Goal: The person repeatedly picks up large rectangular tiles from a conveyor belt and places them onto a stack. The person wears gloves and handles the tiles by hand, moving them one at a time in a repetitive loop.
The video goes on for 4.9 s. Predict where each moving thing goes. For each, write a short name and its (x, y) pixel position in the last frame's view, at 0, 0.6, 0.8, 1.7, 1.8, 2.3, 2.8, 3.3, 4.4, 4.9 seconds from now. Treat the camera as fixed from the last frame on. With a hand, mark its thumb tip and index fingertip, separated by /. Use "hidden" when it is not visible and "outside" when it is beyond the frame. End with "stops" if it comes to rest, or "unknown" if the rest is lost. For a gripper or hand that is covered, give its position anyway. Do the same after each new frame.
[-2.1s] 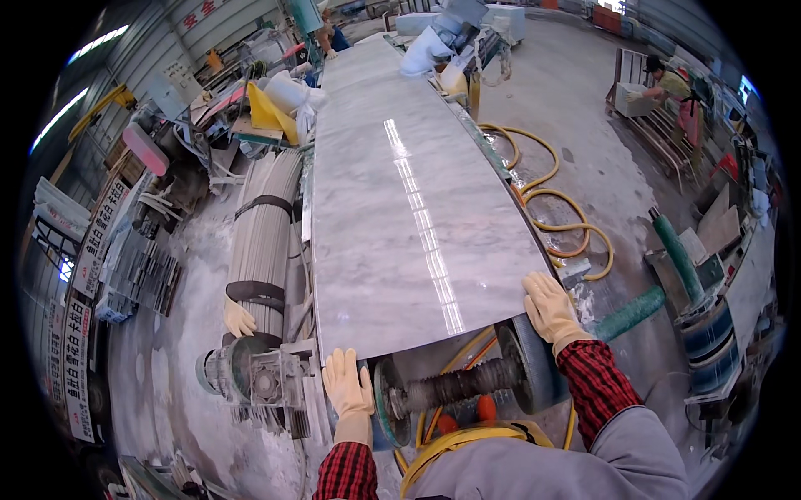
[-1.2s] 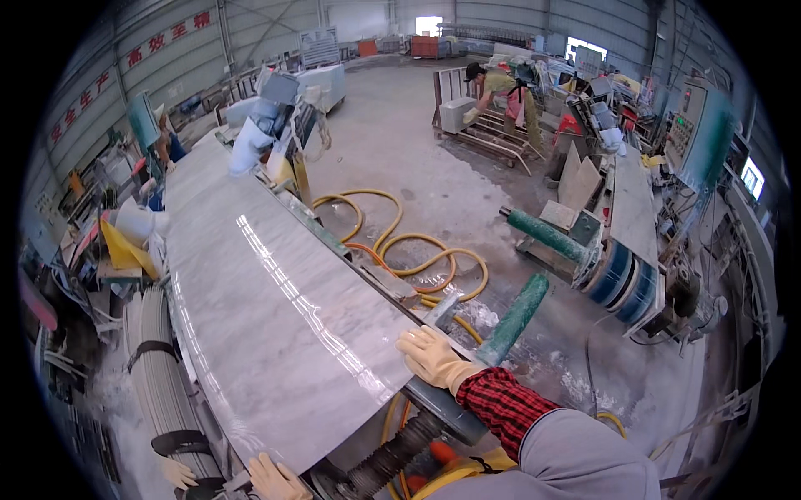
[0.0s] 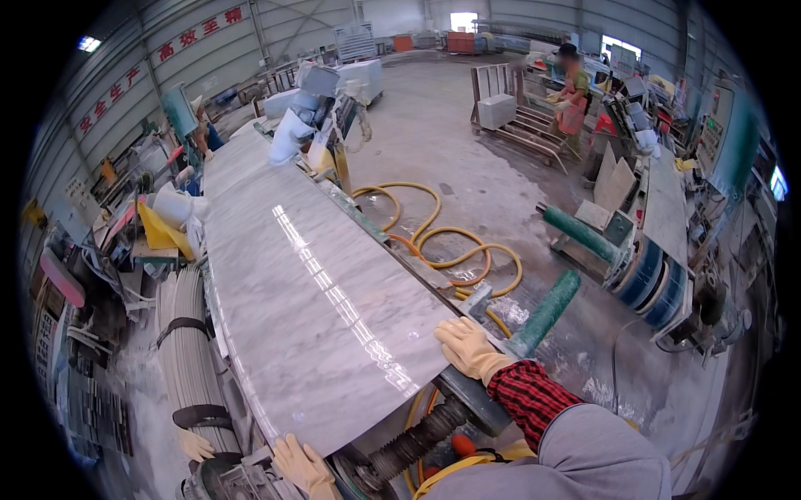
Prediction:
rectangular polished grey-white marble tile: (338, 362) (344, 366) (346, 369) (343, 374) (343, 374) (342, 373) (345, 368) (361, 359) (358, 367) (360, 379)
left hand: (305, 449)/(287, 437) (306, 451)/(290, 440) (310, 451)/(293, 440) (318, 447)/(298, 439) (319, 447)/(298, 439) (317, 454)/(298, 446) (314, 450)/(297, 440) (309, 443)/(292, 435) (291, 440)/(275, 434) (297, 440)/(281, 434)
right hand: (447, 345)/(442, 335) (448, 348)/(440, 336) (449, 347)/(442, 336) (458, 343)/(448, 331) (459, 344)/(450, 332) (453, 351)/(446, 341) (457, 355)/(453, 346) (451, 359)/(447, 349) (453, 364)/(450, 351) (461, 363)/(456, 352)

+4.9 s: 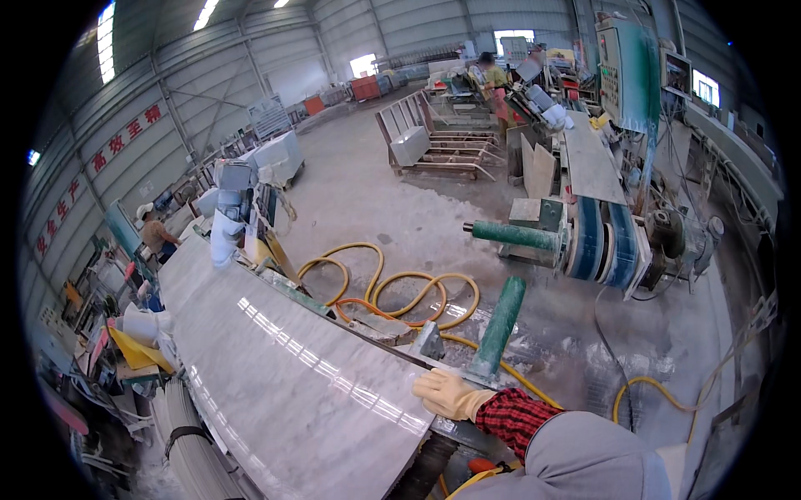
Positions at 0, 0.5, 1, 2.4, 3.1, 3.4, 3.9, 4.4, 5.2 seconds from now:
rectangular polished grey-white marble tile: (344, 440) (344, 441) (347, 441) (360, 451) (369, 463) (365, 462) (363, 463) (402, 479) (405, 474)
right hand: (429, 399)/(419, 392) (429, 403)/(420, 393) (431, 405)/(421, 394) (372, 371)/(361, 355) (462, 466)/(448, 453) (418, 467)/(418, 464) (409, 468)/(414, 470) (463, 484)/(469, 484) (476, 463)/(473, 473)

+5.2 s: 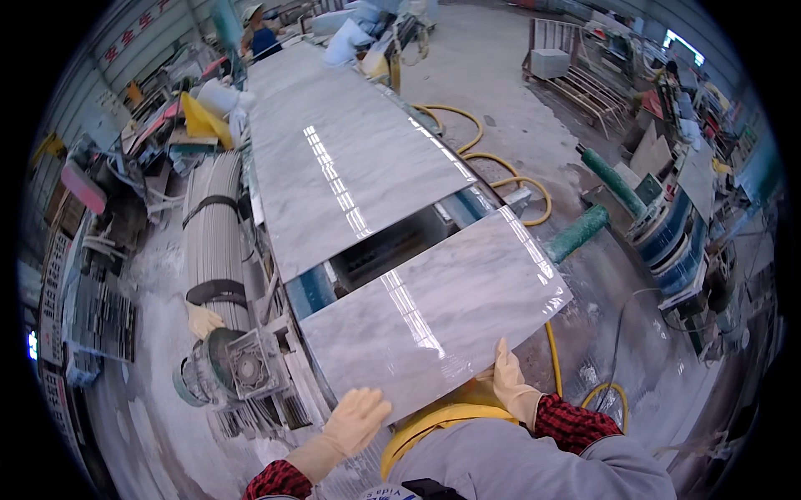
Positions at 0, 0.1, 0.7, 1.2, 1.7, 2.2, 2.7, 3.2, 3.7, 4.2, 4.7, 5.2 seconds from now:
rectangular polished grey-white marble tile: (438, 312) (437, 311) (446, 304) (503, 274) (620, 230) (640, 287) (646, 281) (656, 269) (663, 259) (670, 240) (667, 237) (672, 232)
left hand: (379, 424)/(387, 407) (375, 426)/(388, 410) (384, 271)/(370, 279) (423, 265)/(393, 273) (583, 227)/(573, 239) (623, 262)/(606, 269) (632, 250)/(617, 256) (639, 236)/(627, 244) (642, 229)/(637, 244) (629, 233)/(618, 242) (629, 225)/(618, 235) (638, 219)/(632, 231)
right hand: (501, 339)/(485, 351) (502, 340)/(485, 351) (488, 342)/(472, 352) (529, 330)/(522, 329) (676, 256)/(667, 262) (685, 293)/(675, 299) (683, 289)/(674, 298) (647, 355)/(654, 332) (664, 315)/(652, 325) (678, 295)/(674, 295) (672, 294)/(670, 295) (682, 278)/(675, 294)

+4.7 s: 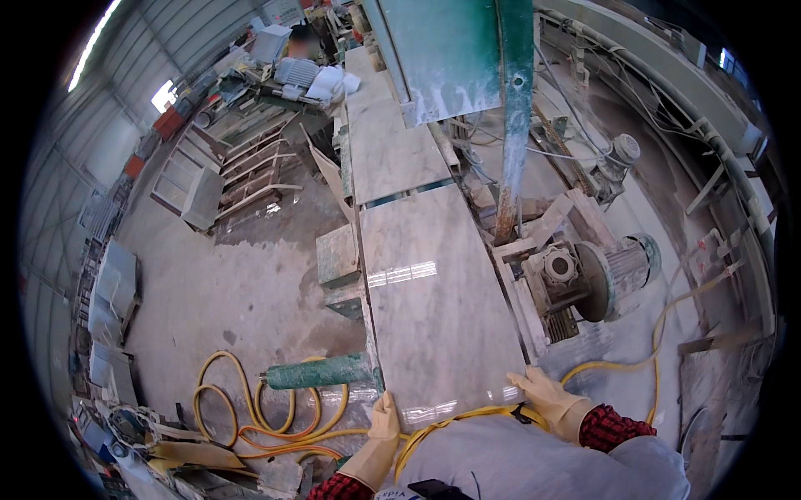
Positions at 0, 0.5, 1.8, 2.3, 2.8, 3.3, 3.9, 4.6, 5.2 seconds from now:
rectangular polished grey-white marble tile: (436, 300) (434, 288) (426, 261) (429, 268) (426, 270) (428, 269) (423, 260) (424, 257) (418, 267)
left hand: (385, 392)/(392, 395) (383, 374)/(396, 379) (447, 349)/(447, 316) (433, 330)/(434, 307) (338, 398)/(334, 382) (299, 471)/(294, 464) (422, 374)/(440, 379) (430, 355)/(445, 361) (365, 407)/(379, 415)
right hand: (513, 386)/(513, 378) (505, 363)/(518, 368) (453, 315)/(454, 287) (453, 308)/(452, 281) (392, 380)/(376, 362) (473, 356)/(457, 341) (477, 362)/(464, 381) (483, 335)/(467, 356) (443, 389)/(444, 406)

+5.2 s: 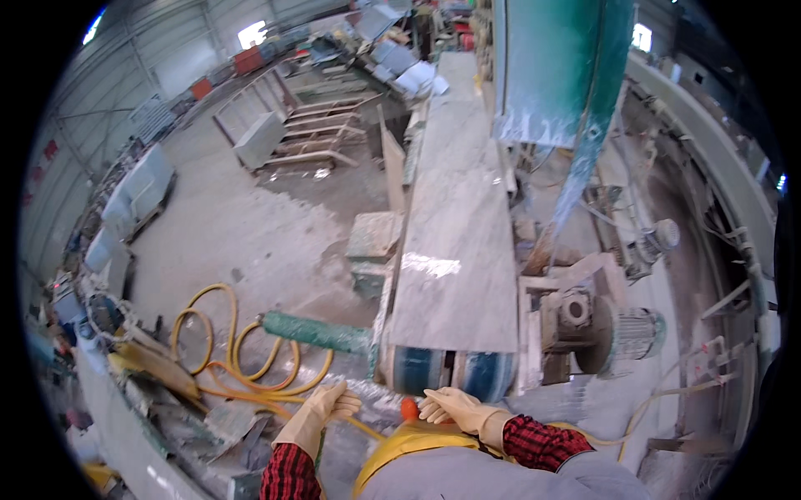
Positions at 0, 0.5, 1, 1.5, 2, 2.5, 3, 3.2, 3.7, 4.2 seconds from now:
left hand: (346, 382)/(356, 395) (257, 491)/(249, 486) outside outside outside outside outside stops
right hand: (428, 389)/(422, 406) (424, 416)/(414, 424) (344, 488)/(347, 489) outside outside outside outside outside outside outside

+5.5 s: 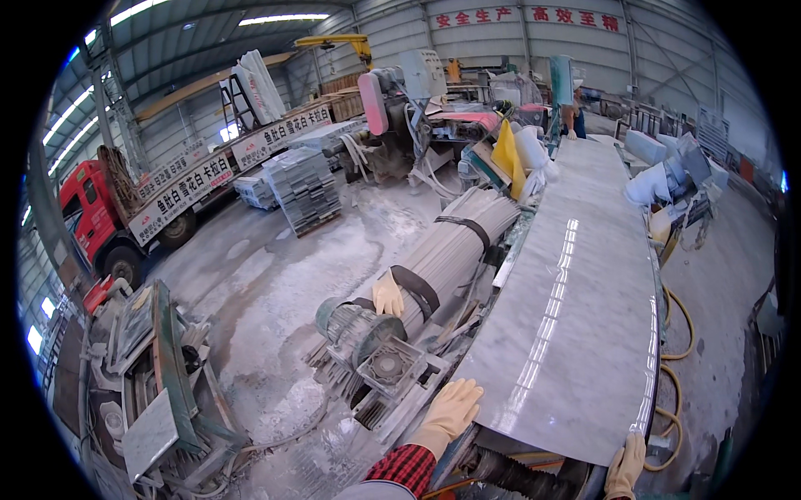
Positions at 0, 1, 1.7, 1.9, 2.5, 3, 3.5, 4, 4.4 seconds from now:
right hand: (622, 450)/(632, 435) (622, 456)/(631, 442) (620, 459)/(630, 445) (620, 460)/(631, 445) (619, 461)/(629, 447) (619, 463)/(629, 449) (617, 465)/(628, 451) (615, 466)/(625, 454) (614, 467)/(624, 457)

